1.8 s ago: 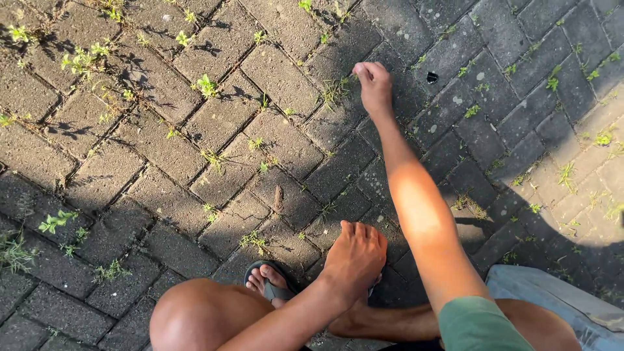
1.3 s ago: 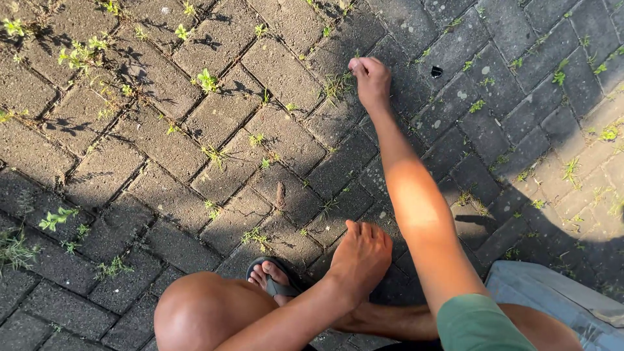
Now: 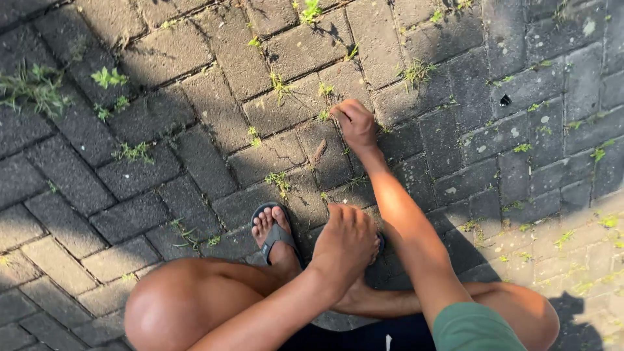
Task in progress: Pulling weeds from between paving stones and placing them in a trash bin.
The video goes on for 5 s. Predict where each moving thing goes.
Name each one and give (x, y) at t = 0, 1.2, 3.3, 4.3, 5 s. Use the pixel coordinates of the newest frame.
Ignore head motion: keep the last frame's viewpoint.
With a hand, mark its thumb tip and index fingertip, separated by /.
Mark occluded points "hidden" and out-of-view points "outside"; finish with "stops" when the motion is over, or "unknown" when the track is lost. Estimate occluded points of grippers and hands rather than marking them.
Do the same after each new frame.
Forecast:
bunch of green weeds: (332, 115) (323, 88) (345, 57) (325, 69) (459, 118)
left hand: (366, 236)/(359, 217) (330, 274)/(321, 248) unknown
right hand: (332, 110)/(335, 110) (314, 90)/(320, 89) (338, 67)/(345, 48) (334, 69)/(320, 62) (458, 114)/(454, 108)

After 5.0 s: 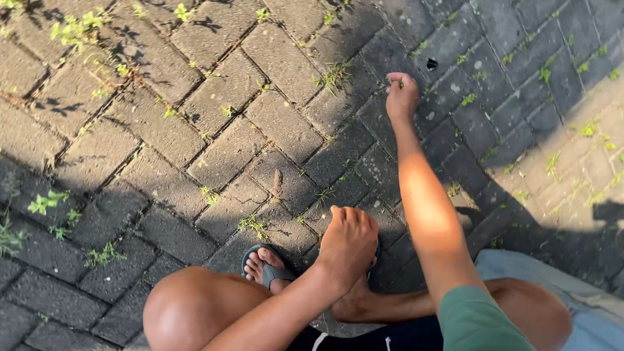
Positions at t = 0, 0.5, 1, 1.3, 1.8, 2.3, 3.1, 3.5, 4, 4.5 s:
bunch of green weeds: (398, 84) (382, 104) (373, 120) (381, 119) (422, 117) (423, 134) (589, 193) (506, 137) (441, 92) hidden
left hand: (369, 247)/(359, 218) (375, 251)/(374, 233) (378, 242)/(373, 227) (376, 246)/(373, 234) (368, 244)/(369, 231) (369, 243)/(371, 231) (405, 223)/(404, 210) (401, 191)/(395, 180) (506, 194)/(499, 176) (512, 182)/(508, 171)
right hand: (396, 80)/(390, 77) (373, 101)/(376, 94) (362, 121)/(370, 110) (375, 115)/(377, 113) (413, 112)/(426, 102) (413, 128)/(421, 126) (564, 194)/(563, 196) (481, 139)/(477, 132) (435, 97)/(442, 87) (448, 95)/(447, 89)

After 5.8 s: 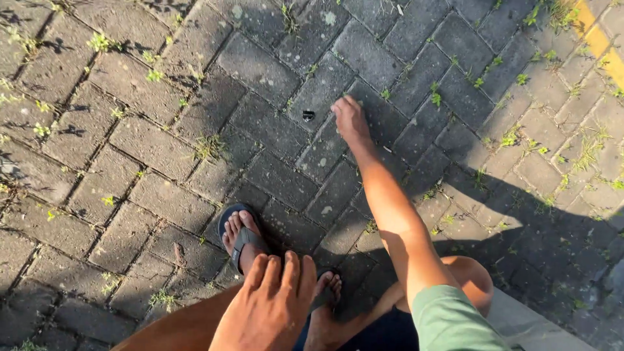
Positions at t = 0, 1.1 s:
left hand: (310, 285)/(299, 253) (313, 297)/(314, 271)
right hand: (332, 104)/(336, 103) (396, 90)/(399, 87)

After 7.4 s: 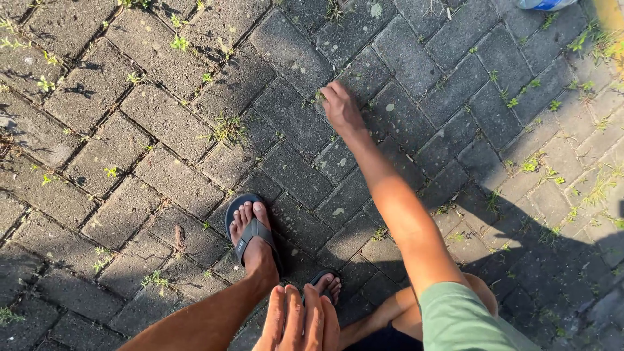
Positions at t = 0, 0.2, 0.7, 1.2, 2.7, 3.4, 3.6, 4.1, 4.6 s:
bunch of green weeds: (321, 97) (336, 93) (314, 105) (465, 140) (426, 195) (435, 227) (445, 233) hidden hidden
left hand: (313, 312)/(314, 297) (318, 313)/(316, 296) (319, 315)/(318, 297) (332, 317)/(337, 297) (398, 289)/(400, 278) (396, 283)/(398, 274) (392, 281)/(394, 273) (367, 248)/(367, 244) (354, 250)/(357, 247)
right hand: (321, 99)/(322, 89) (326, 94)/(326, 85) (317, 106)/(312, 99) (457, 134)/(457, 133) (422, 197)/(429, 192) (435, 227)/(442, 225) (445, 231)/(449, 228) (433, 229)/(438, 225) (421, 243)/(421, 243)

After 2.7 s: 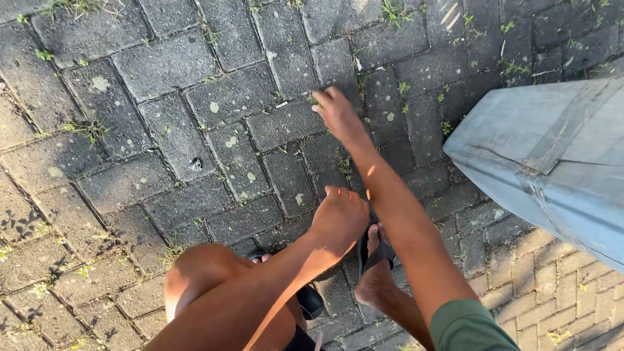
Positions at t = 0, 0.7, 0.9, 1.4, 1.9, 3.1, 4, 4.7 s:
bunch of green weeds: (316, 100) (363, 100) (377, 92) hidden hidden (367, 159) (350, 123) (324, 138)
left hand: (353, 222)/(351, 208) (345, 221)/(343, 210) (343, 222)/(341, 212) (323, 201)/(323, 194) (310, 221)/(310, 215) (330, 200)/(326, 189) (327, 228)/(327, 213) (330, 230)/(328, 215)
right hand: (317, 105)/(315, 95) (364, 100)/(366, 92) (375, 91)/(374, 84) (374, 95)/(374, 84) (392, 103)/(393, 102) (372, 164)/(373, 152) (345, 128)/(352, 113) (326, 141)/(323, 132)

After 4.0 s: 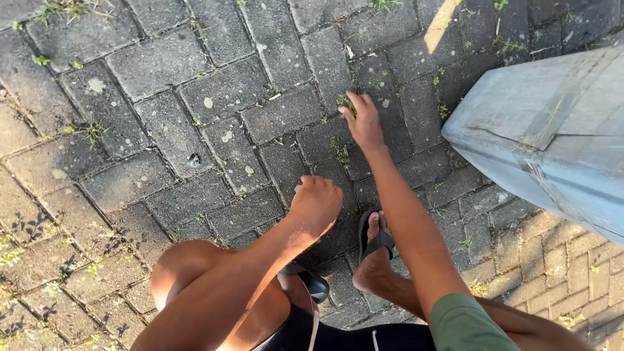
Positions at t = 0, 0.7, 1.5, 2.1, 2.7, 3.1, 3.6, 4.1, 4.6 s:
bunch of green weeds: (346, 103) (321, 120) (287, 134) (274, 94) (301, 77) (447, 152) outside outside hidden
blue-grey plastic trash bin: (546, 137) (546, 137) (546, 137) (546, 137) (546, 137) (546, 137) (546, 137) (546, 137) outside
left hand: (326, 209)/(326, 195) (329, 211)/(327, 197) (320, 205)/(316, 193) (311, 207)/(308, 192) (294, 181)/(288, 172) (347, 326)/(337, 289) outside outside outside
right hand: (342, 109)/(348, 93) (323, 124)/(320, 114) (288, 136)/(283, 130) (273, 99)/(271, 84) (296, 60)/(293, 60) (450, 105)/(432, 120) outside outside outside

